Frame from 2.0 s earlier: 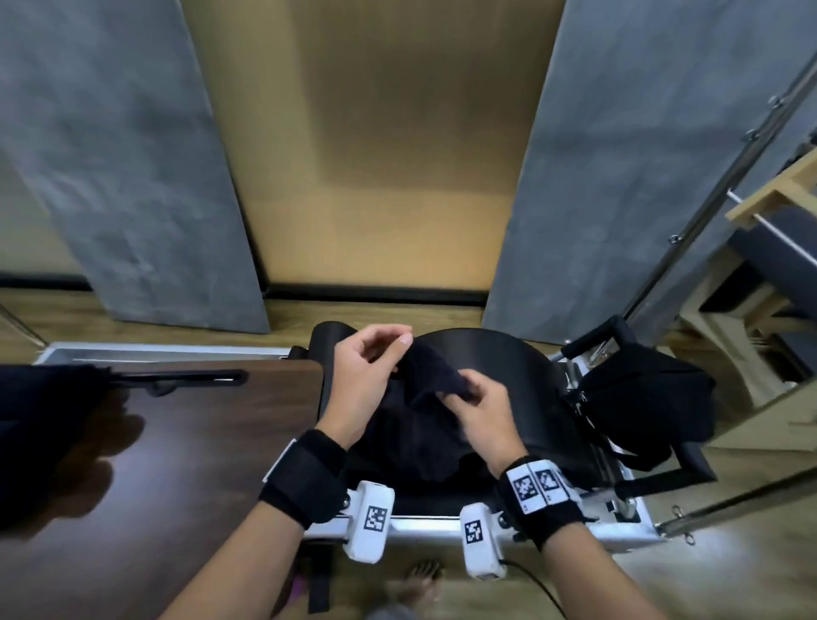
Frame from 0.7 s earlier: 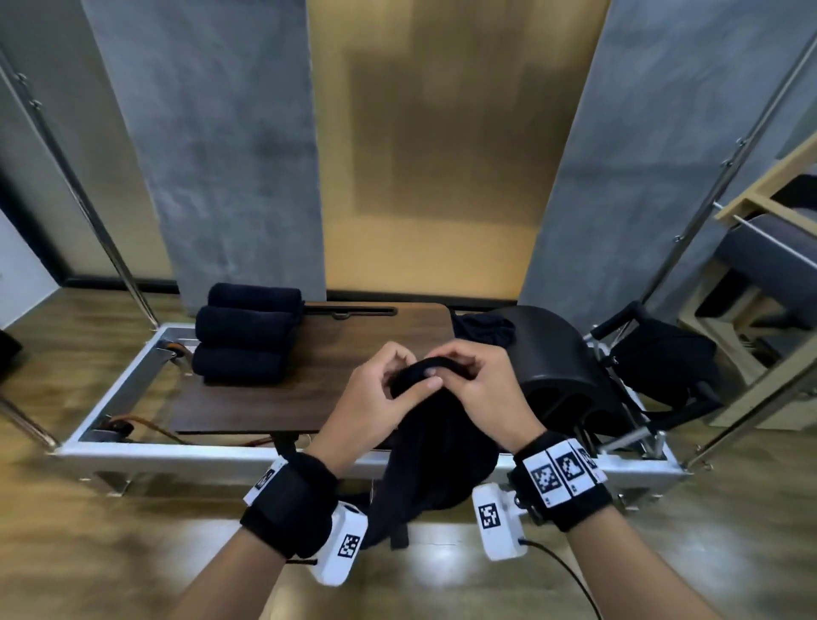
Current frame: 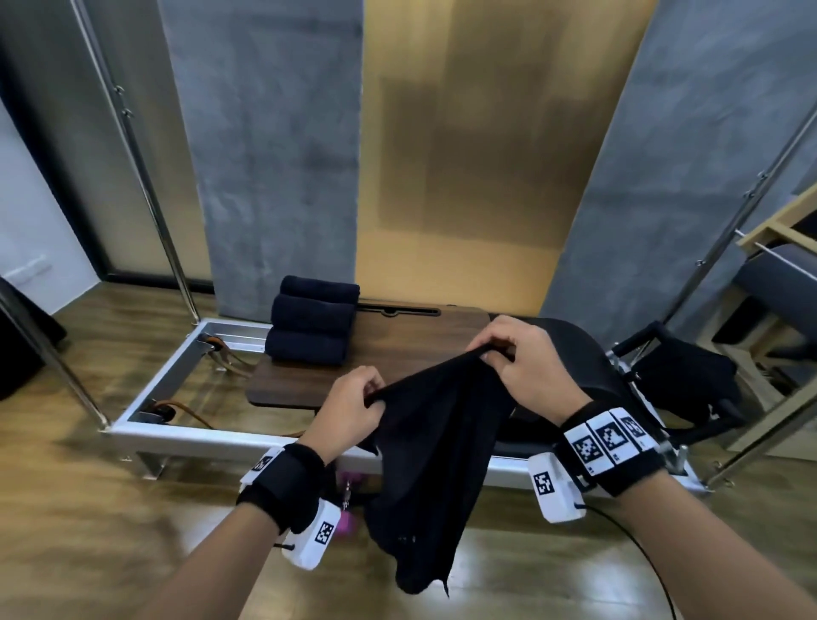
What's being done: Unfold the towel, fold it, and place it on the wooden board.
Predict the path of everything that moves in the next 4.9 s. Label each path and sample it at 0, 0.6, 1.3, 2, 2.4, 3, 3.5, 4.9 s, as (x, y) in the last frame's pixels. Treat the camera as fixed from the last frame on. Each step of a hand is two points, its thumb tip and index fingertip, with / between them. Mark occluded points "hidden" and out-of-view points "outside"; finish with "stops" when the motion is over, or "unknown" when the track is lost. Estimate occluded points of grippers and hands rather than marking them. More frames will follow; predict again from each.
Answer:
dark navy towel with white logo: (434, 460) (365, 464) (335, 425) (411, 403) (430, 346) (435, 356) (437, 365) (434, 357)
left hand: (377, 404)/(380, 400) (326, 372)/(337, 363) (338, 340)/(334, 334) (321, 317)/(330, 313) (361, 280)/(364, 283) (375, 290)/(381, 292) (401, 308)/(394, 297) (410, 304)/(412, 305)
right hand: (487, 357)/(472, 354) (518, 374)/(523, 370) (390, 423)/(389, 418) (509, 336)/(511, 334) (502, 297)/(500, 301) (477, 299)/(476, 304) (473, 311)/(473, 305) (466, 309)/(467, 309)

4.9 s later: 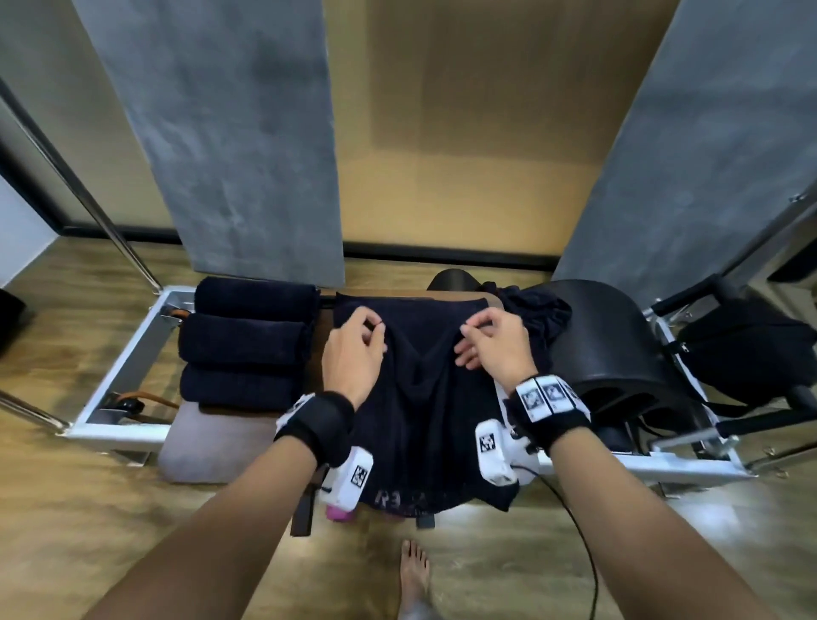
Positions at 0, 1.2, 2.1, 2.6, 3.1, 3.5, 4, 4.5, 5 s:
dark navy towel with white logo: (421, 399) (421, 393) (416, 361) (428, 344) (424, 355) (424, 349) (433, 287) (437, 340) (416, 317)
left hand: (381, 327)/(383, 329) (373, 501)/(364, 440) (345, 358)/(352, 358) (338, 285)/(343, 293) (347, 297)/(346, 303) (349, 289)/(339, 277) (317, 239)/(305, 230) (272, 223)/(254, 228) (258, 246)/(254, 246)
right hand: (468, 329)/(469, 329) (470, 457)/(476, 441) (497, 429)/(490, 412) (499, 290)/(494, 286) (481, 303)/(484, 301) (493, 306)/(494, 301) (569, 256)/(568, 251) (634, 235)/(634, 233) (592, 243)/(588, 240)

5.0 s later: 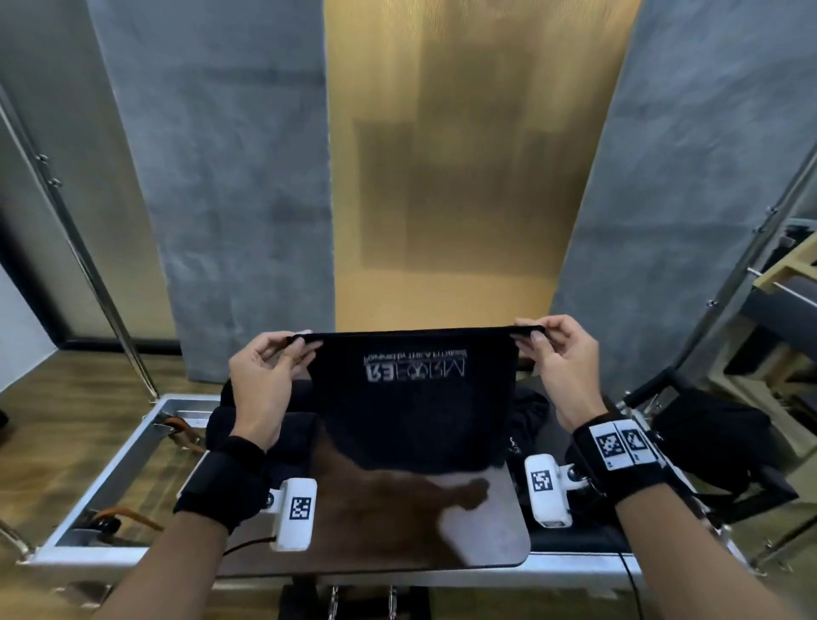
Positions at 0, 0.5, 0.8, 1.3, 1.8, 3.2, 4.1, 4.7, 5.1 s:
dark navy towel with white logo: (415, 396) (419, 433) (422, 448) (409, 417) (416, 481) (414, 484) (409, 477) (414, 465) (418, 425)
left hand: (298, 344)/(297, 345) (289, 343)/(292, 352) (301, 350)/(305, 357) (311, 431)/(321, 451) (345, 482)/(338, 505) (343, 403)/(340, 388) (360, 584)/(357, 532) (320, 491)/(321, 491) (311, 350)/(310, 342)
right hand: (536, 337)/(532, 334) (541, 342)/(539, 344) (537, 346)/(534, 345) (522, 462)/(510, 446) (512, 496)/(499, 494) (487, 405)/(485, 397) (459, 589)/(453, 535) (508, 490)/(507, 483) (547, 365)/(538, 353)

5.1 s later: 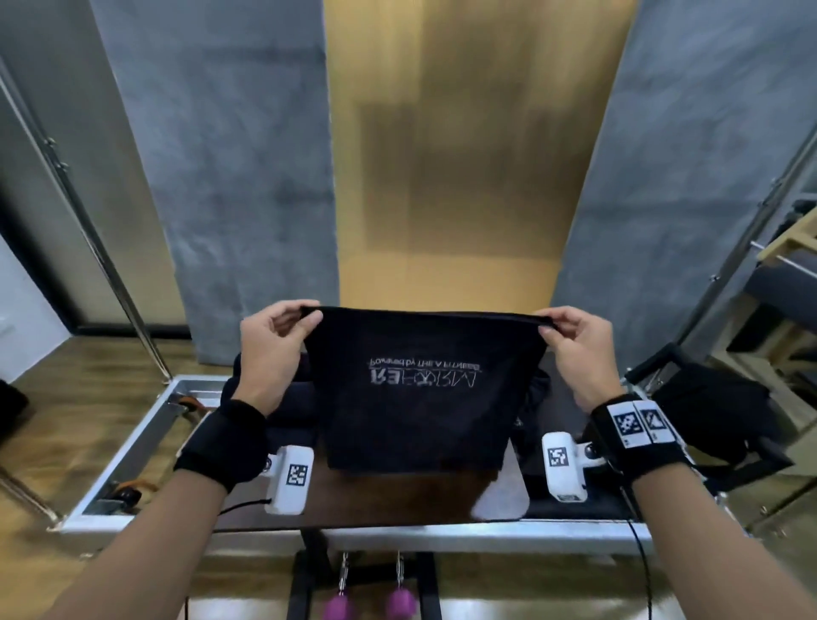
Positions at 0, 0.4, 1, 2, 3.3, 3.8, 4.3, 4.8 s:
dark navy towel with white logo: (421, 390) (424, 388) (426, 395) (416, 458) (428, 444) (426, 447) (423, 439) (422, 439)
left hand: (318, 316)/(317, 308) (312, 303)/(306, 297) (302, 322)/(303, 327) (318, 448)/(322, 449) (423, 462)/(417, 433) (393, 529)/(393, 513) (381, 474)/(382, 490) (387, 473)/(382, 473)
right hand: (543, 330)/(535, 317) (543, 310)/(548, 301) (539, 318)/(542, 327) (513, 455)/(513, 460) (455, 502)/(441, 494) (449, 531)/(438, 505) (452, 509)/(443, 488) (457, 486)/(447, 487)

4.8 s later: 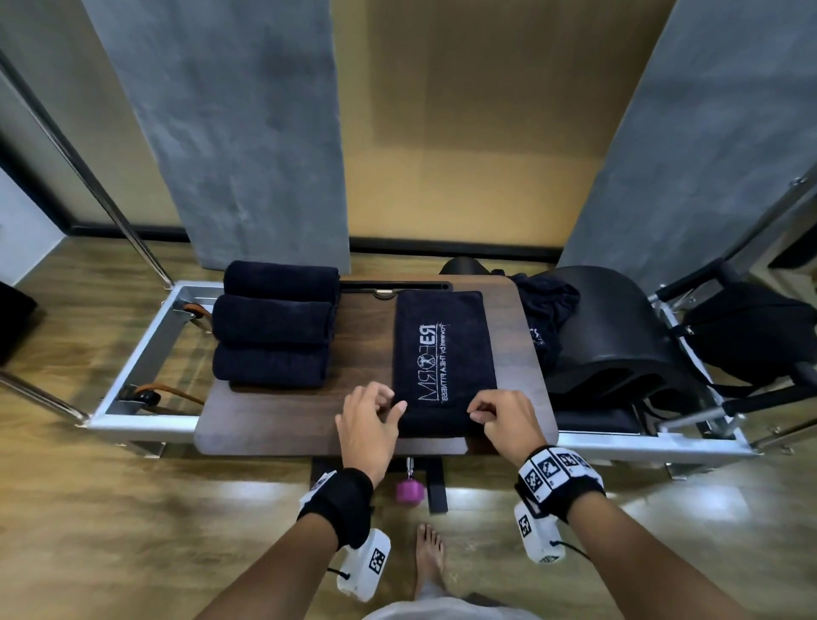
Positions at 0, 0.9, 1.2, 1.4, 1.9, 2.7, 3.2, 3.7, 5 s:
dark navy towel with white logo: (442, 364) (442, 357) (442, 359) (442, 358) (439, 353) (437, 347) (439, 349) (439, 335) (360, 272)
left hand: (404, 403)/(399, 403) (424, 388)/(420, 405) (438, 403)/(424, 383) (427, 399)/(420, 387) (423, 363)/(416, 377) (420, 335)/(412, 341) (424, 339)/(416, 320) (423, 290)/(401, 302) (300, 214)/(283, 225)
right hand: (480, 416)/(470, 418) (458, 420)/(452, 402) (470, 401)/(454, 388) (468, 392)/(457, 380) (456, 396)/(458, 376) (458, 369)/(454, 340) (463, 343)/(465, 326) (471, 301)/(482, 316) (380, 233)/(388, 238)

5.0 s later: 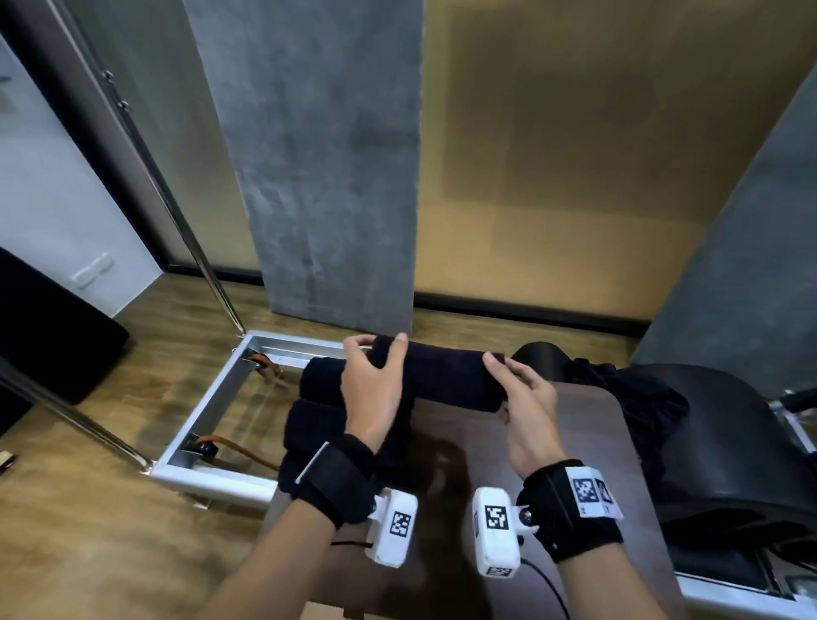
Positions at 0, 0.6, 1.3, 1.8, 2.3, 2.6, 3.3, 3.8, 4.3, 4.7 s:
dark navy towel with white logo: (440, 376) (374, 394) (353, 384) stops
dark navy towel with white logo: (638, 403) (638, 403) (638, 403) (638, 403) (638, 403) (638, 403) (635, 405) (652, 398) (752, 414) outside
left hand: (392, 333)/(372, 340) (290, 366)/(299, 367) (357, 400)/(362, 407) (664, 535)/(660, 547) (794, 560)/(791, 572) (782, 484)/(791, 495) (637, 438)/(614, 437) (649, 419)/(641, 426) (772, 403)/(781, 405) outside
right hand: (479, 361)/(484, 361) (404, 388)/(417, 384) (459, 423)/(462, 411) (680, 559)/(659, 559) outside/(803, 599) (811, 515)/(794, 518) (725, 446)/(719, 446) (717, 444)/(702, 437) (770, 423)/(753, 398) outside

